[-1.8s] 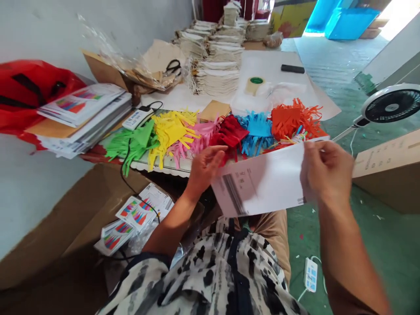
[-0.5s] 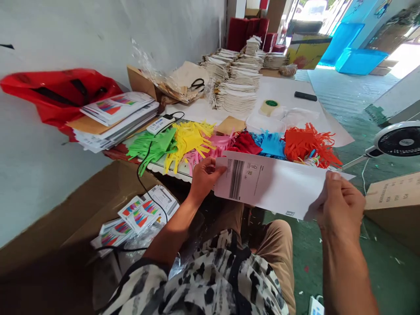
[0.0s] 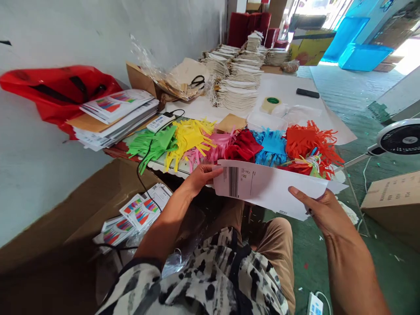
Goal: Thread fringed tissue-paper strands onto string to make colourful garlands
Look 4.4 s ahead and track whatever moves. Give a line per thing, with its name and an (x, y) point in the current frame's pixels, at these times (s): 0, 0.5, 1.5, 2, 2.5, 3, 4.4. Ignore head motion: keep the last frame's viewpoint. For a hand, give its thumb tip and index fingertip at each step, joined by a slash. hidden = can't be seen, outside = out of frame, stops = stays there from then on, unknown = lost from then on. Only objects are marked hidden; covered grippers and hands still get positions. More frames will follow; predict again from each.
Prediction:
white printed packaging envelope: (270, 188) (261, 194) (265, 208) (271, 200) (268, 204) (261, 201) (271, 219)
left hand: (225, 170)/(225, 173) (221, 163)/(209, 153) (258, 183)/(257, 189) (250, 183)/(253, 187) (245, 188)/(249, 188) (242, 185)/(243, 186) (253, 191)/(242, 190)
right hand: (290, 189)/(289, 182) (284, 185)/(283, 184) (284, 175)/(304, 162) (303, 185)/(290, 171) (298, 197)/(285, 180) (278, 206)/(274, 193) (298, 209)/(303, 203)

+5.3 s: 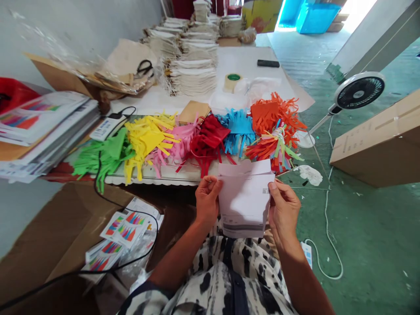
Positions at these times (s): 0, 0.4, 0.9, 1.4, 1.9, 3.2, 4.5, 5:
white printed packaging envelope: (244, 199) (243, 204) (246, 221) (244, 229) (244, 229) (240, 231) stops
left hand: (221, 180)/(215, 183) (223, 179)/(215, 180) (228, 184)/(224, 180) (230, 189)/(238, 186) (236, 188)/(247, 185) (242, 223)/(244, 183) (245, 218)/(249, 208) (242, 189)/(242, 192)
right hand: (270, 185)/(273, 184) (269, 185)/(273, 188) (269, 193)/(270, 183) (270, 195)/(262, 195) (258, 201)/(251, 188) (258, 208)/(244, 194) (257, 208)/(250, 185) (256, 208)/(254, 203)

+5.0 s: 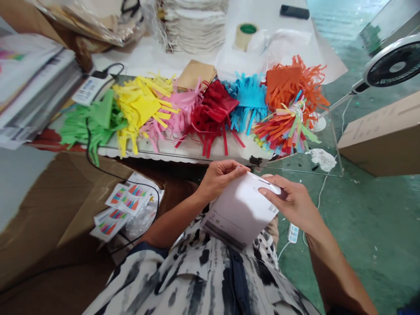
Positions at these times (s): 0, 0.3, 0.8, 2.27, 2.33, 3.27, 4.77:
white printed packaging envelope: (241, 210) (241, 209) (244, 207) (260, 214) (262, 218) (270, 236) (247, 211)
left hand: (249, 170)/(247, 173) (251, 173)/(249, 172) (250, 180)/(249, 174) (255, 226)/(261, 232) (258, 228)/(260, 237) (265, 249)/(277, 244) (251, 174)/(255, 175)
right hand: (260, 190)/(258, 185) (259, 190)/(260, 185) (269, 185)/(263, 183) (291, 228)/(277, 213) (295, 227)/(278, 215) unknown

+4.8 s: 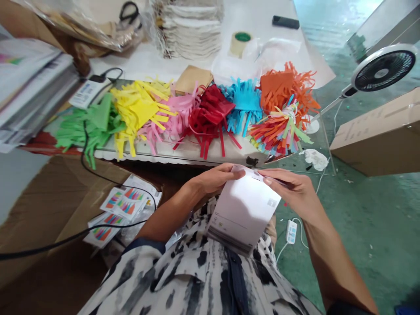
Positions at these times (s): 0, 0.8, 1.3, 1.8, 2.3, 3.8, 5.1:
left hand: (248, 174)/(252, 175) (239, 171)/(246, 167) (229, 172)/(236, 164) (225, 177)/(231, 179) (241, 181)/(233, 185) (247, 199)/(251, 177) (249, 182)/(245, 186)
right hand: (265, 181)/(259, 173) (265, 182)/(265, 170) (263, 183)/(260, 171) (266, 184)/(257, 183) (250, 185)/(252, 176) (250, 187)/(254, 187) (255, 189)/(264, 192)

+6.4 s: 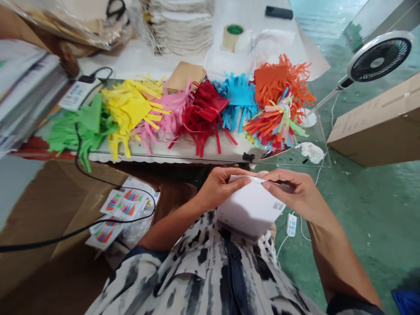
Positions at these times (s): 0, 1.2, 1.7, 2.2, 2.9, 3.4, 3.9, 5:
white printed packaging envelope: (249, 206) (256, 197) (252, 202) (250, 208) (225, 162) (226, 140) stops
tan sticker backing sheet: (184, 77) (184, 77) (184, 77) (184, 77) (184, 77) (184, 77) hidden (210, 131)
left hand: (253, 181)/(255, 176) (254, 188)/(266, 173) (252, 180)/(253, 150) (240, 161)/(242, 162) (197, 96)/(201, 108) (204, 92)/(207, 97) unknown
right hand: (264, 186)/(261, 186) (284, 178)/(281, 181) (299, 170)/(296, 159) (281, 172)/(277, 175) (245, 94)/(243, 98) (235, 81)/(234, 88) (218, 100)/(223, 108) (245, 99)/(238, 98)

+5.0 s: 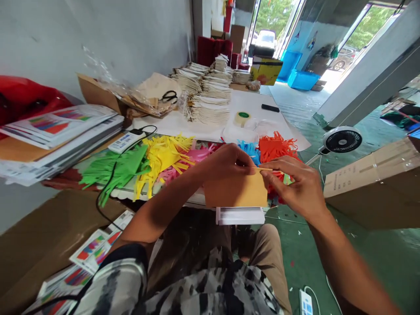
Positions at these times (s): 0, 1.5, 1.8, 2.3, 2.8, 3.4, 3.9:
tan sticker backing sheet: (235, 186) (221, 200) (218, 193) (218, 193) (218, 194) (218, 183) (203, 154)
left hand: (256, 173)/(253, 176) (236, 182)/(235, 185) (228, 174)/(228, 176) (227, 172)/(229, 173) (226, 173)/(229, 174) (224, 165)/(226, 168) (201, 143)/(200, 133)
right hand: (265, 172)/(260, 170) (262, 180)/(260, 179) (244, 158)/(247, 159) (233, 162)/(236, 162) (234, 164)/(234, 162) (259, 174)/(245, 168) (262, 213)/(243, 204)

